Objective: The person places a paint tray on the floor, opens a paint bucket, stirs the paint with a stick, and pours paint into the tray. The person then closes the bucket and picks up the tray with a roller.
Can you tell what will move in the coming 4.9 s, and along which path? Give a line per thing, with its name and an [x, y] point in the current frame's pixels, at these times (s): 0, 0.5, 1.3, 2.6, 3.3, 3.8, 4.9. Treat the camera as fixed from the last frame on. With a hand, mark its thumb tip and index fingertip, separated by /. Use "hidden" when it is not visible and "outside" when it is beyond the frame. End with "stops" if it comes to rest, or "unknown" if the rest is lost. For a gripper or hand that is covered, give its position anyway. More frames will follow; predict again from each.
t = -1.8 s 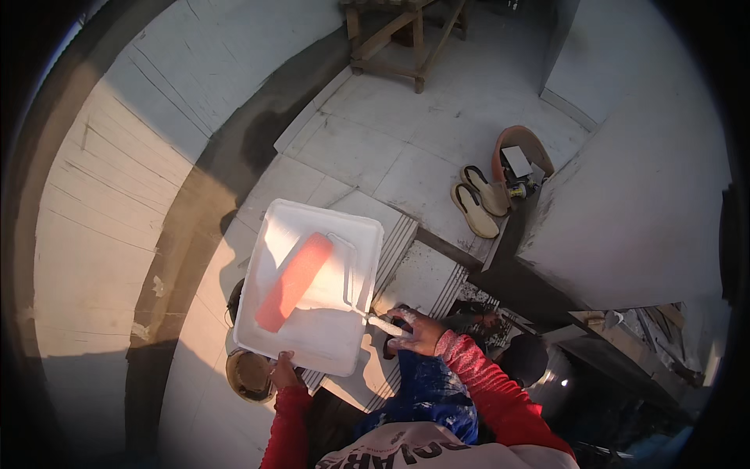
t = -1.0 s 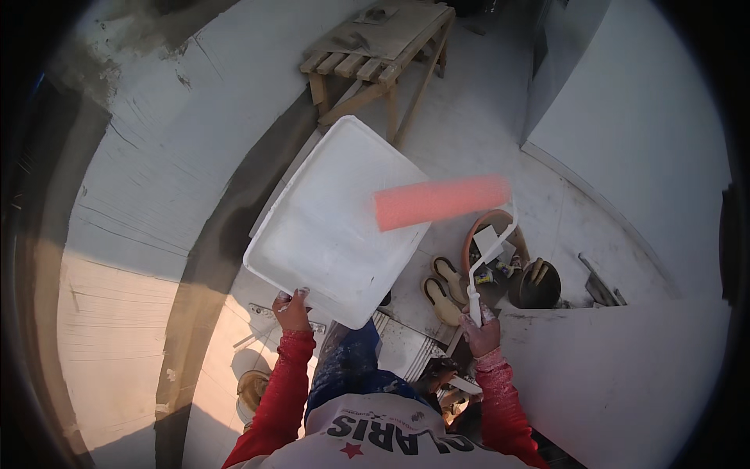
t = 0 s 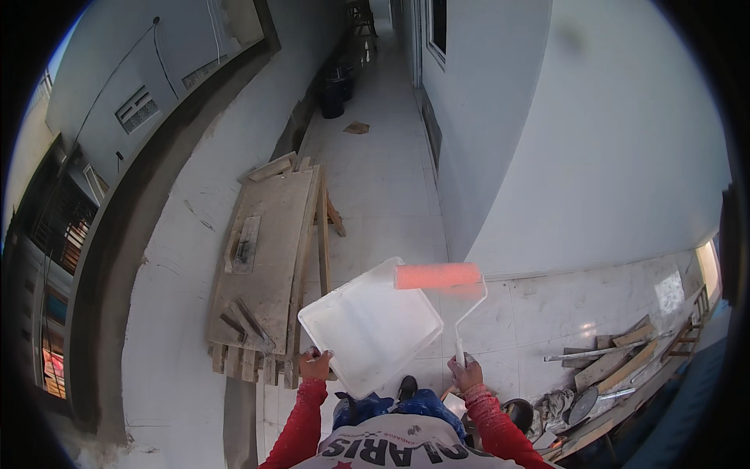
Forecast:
white paint tray: [370, 327] [371, 203] [346, 115] [364, 68] [366, 80] [369, 97] [366, 98]
pink paint roller: [438, 277] [395, 178] [387, 93] [376, 58] [370, 74] [376, 96] [370, 95]
left hand: [328, 351]/[321, 357] [330, 223]/[324, 223] [327, 131]/[321, 133] [354, 76]/[351, 79] [360, 88]/[356, 91] [364, 106]/[362, 109] [408, 84]/[412, 84]
right hand: [448, 363]/[451, 365] [434, 224]/[441, 225] [407, 113]/[408, 114] [400, 57]/[401, 58] [384, 59]/[385, 61] [384, 81]/[385, 83] [338, 69]/[335, 68]

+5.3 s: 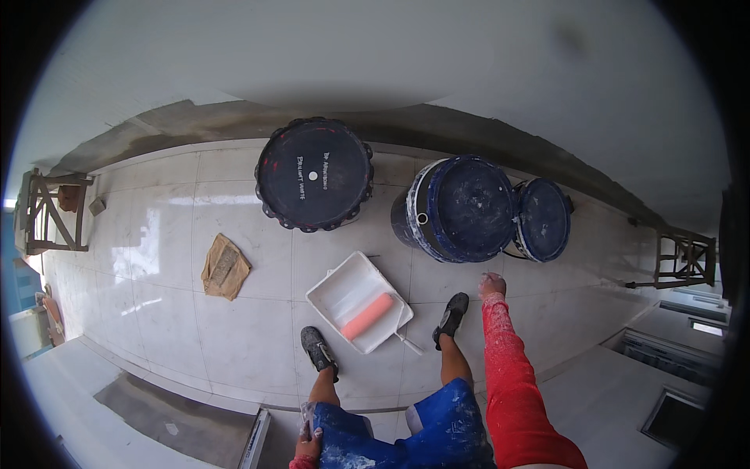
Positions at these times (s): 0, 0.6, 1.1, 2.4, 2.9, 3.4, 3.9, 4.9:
blue bucket lid: [475, 208] [476, 214] [555, 223] [540, 215] stops
white stirring pipe: [423, 218] [423, 218] [423, 218] [464, 201] [450, 200] [457, 203] [454, 201] [472, 200]
left hand: [318, 429]/[307, 421] [428, 413]/[398, 413] [419, 314]/[399, 305] [513, 204]/[505, 209] [496, 202]/[486, 208] [505, 208]/[493, 216] [499, 197]/[489, 205] [524, 198]/[508, 208]
right hand: [480, 273]/[482, 275] [504, 240]/[499, 243] [556, 261]/[549, 264] [443, 212]/[454, 213] [441, 201]/[438, 200] [448, 209]/[441, 200] [449, 205]/[447, 203] [460, 218]/[458, 200]

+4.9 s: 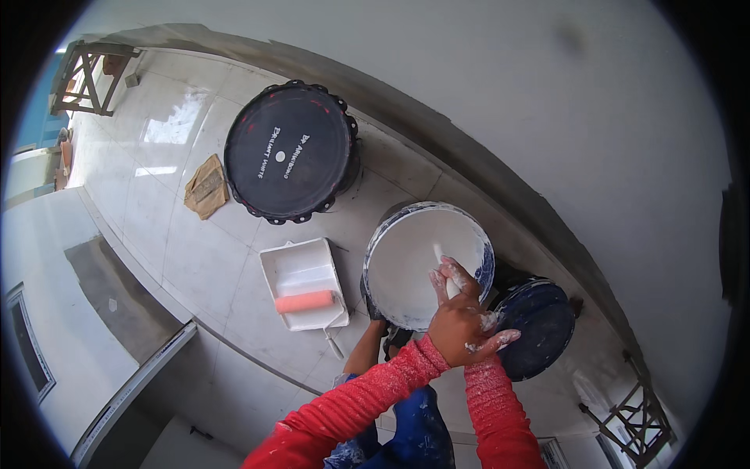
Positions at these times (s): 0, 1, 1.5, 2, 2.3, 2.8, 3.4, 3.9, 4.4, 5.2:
white stirring pipe: [451, 285] [438, 294] [437, 291] [439, 294] [431, 278] [445, 296] [440, 274] [424, 275] [428, 275] [433, 291]
left hand: [506, 333]/[485, 322] [484, 320]/[473, 314] [478, 298]/[465, 298] [492, 307]/[475, 308] [490, 309]/[477, 304] [508, 318]/[491, 311] [506, 318]/[491, 304] [478, 289]/[463, 289] [480, 290]/[467, 286] [491, 325]/[488, 314]
right hand: [433, 286]/[445, 266] [427, 292]/[422, 279] [432, 276]/[422, 264] [435, 288]/[431, 281] [430, 285]/[435, 263] [435, 290]/[439, 276] [427, 279]/[435, 267] [444, 269]/[416, 258] [455, 273]/[429, 261] [418, 281]/[428, 274]

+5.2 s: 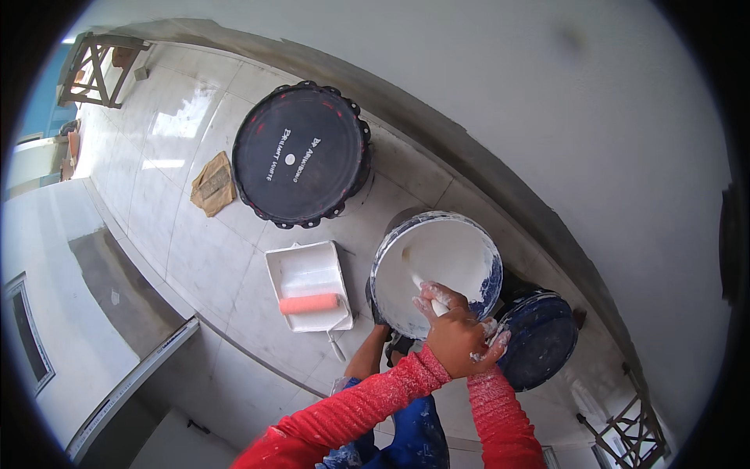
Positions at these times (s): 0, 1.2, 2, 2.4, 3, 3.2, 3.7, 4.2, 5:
white stirring pipe: [437, 305] [461, 300] [440, 307] [456, 314] [451, 307] [455, 289] [468, 286] [446, 281] [448, 299]
left hand: [495, 341]/[492, 330] [503, 335]/[495, 326] [499, 337]/[490, 325] [508, 349]/[500, 338] [521, 344]/[510, 328] [495, 331]/[490, 317] [506, 338]/[501, 325] [510, 326]/[495, 313] [499, 349]/[498, 336]
right hand: [422, 293]/[433, 287] [444, 290]/[450, 280] [423, 304]/[427, 291] [432, 309]/[440, 305] [433, 305]/[438, 291] [448, 287]/[455, 272] [450, 282]/[457, 269] [436, 285]/[441, 267] [436, 289]/[451, 276]

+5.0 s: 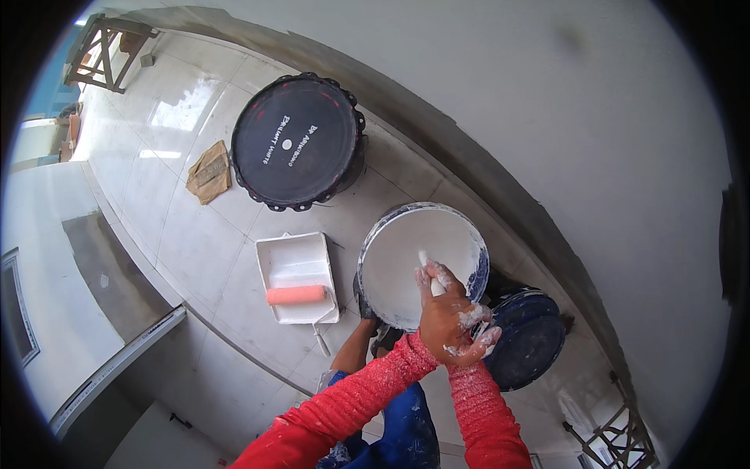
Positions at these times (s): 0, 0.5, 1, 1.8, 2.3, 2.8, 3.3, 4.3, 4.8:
white stirring pipe: [436, 284] [503, 328] [495, 366] [462, 324] [456, 311] [459, 301] [460, 305] [460, 307] [456, 310]
left hand: [486, 333]/[485, 320] [411, 397]/[403, 366] [313, 441]/[318, 439] [354, 448]/[333, 435] [339, 447]/[333, 445] [327, 452]/[342, 455] [351, 451]/[339, 442] [360, 449]/[339, 444] [359, 448]/[339, 443]
right hand: [424, 277]/[440, 264] [484, 316]/[494, 325] [525, 354]/[518, 357] [441, 296]/[455, 315] [435, 284]/[449, 302] [439, 281]/[451, 299] [437, 280]/[450, 297] [443, 274]/[453, 296] [451, 275]/[457, 298]

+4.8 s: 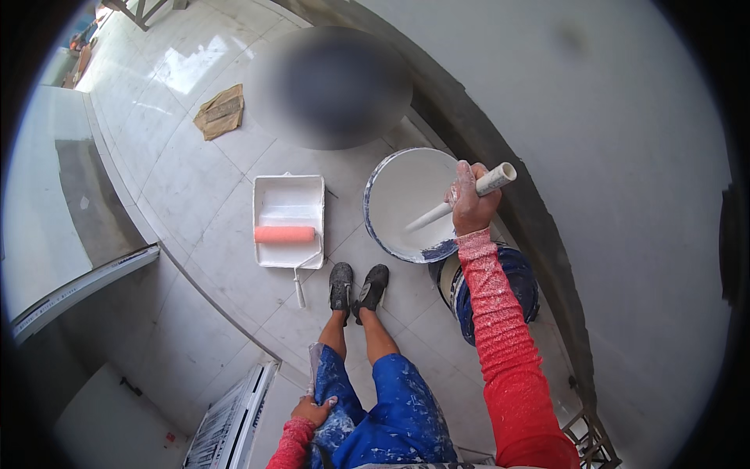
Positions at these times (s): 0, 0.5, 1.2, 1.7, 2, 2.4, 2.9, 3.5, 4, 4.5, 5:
white stirring pipe: [466, 196] [472, 199] [463, 193] [461, 194] [453, 189] [453, 188] [450, 197] [439, 194] [456, 203] [462, 201] [469, 206]
left hand: [335, 399]/[311, 397] [334, 398]/[310, 390] [336, 398]/[312, 399] [328, 395]/[313, 393] [290, 407]/[302, 408] [316, 415]/[321, 416] [300, 404]/[304, 402] [308, 406]/[314, 403] stops
right hand: [465, 163]/[467, 187] [466, 167]/[469, 189] [439, 180]/[457, 196] [431, 184]/[450, 194] [422, 183]/[443, 193] [422, 186]/[443, 190] [419, 200]/[437, 201] [417, 195]/[436, 196] [429, 201]/[447, 205] [445, 191]/[459, 203] [462, 183]/[471, 199]

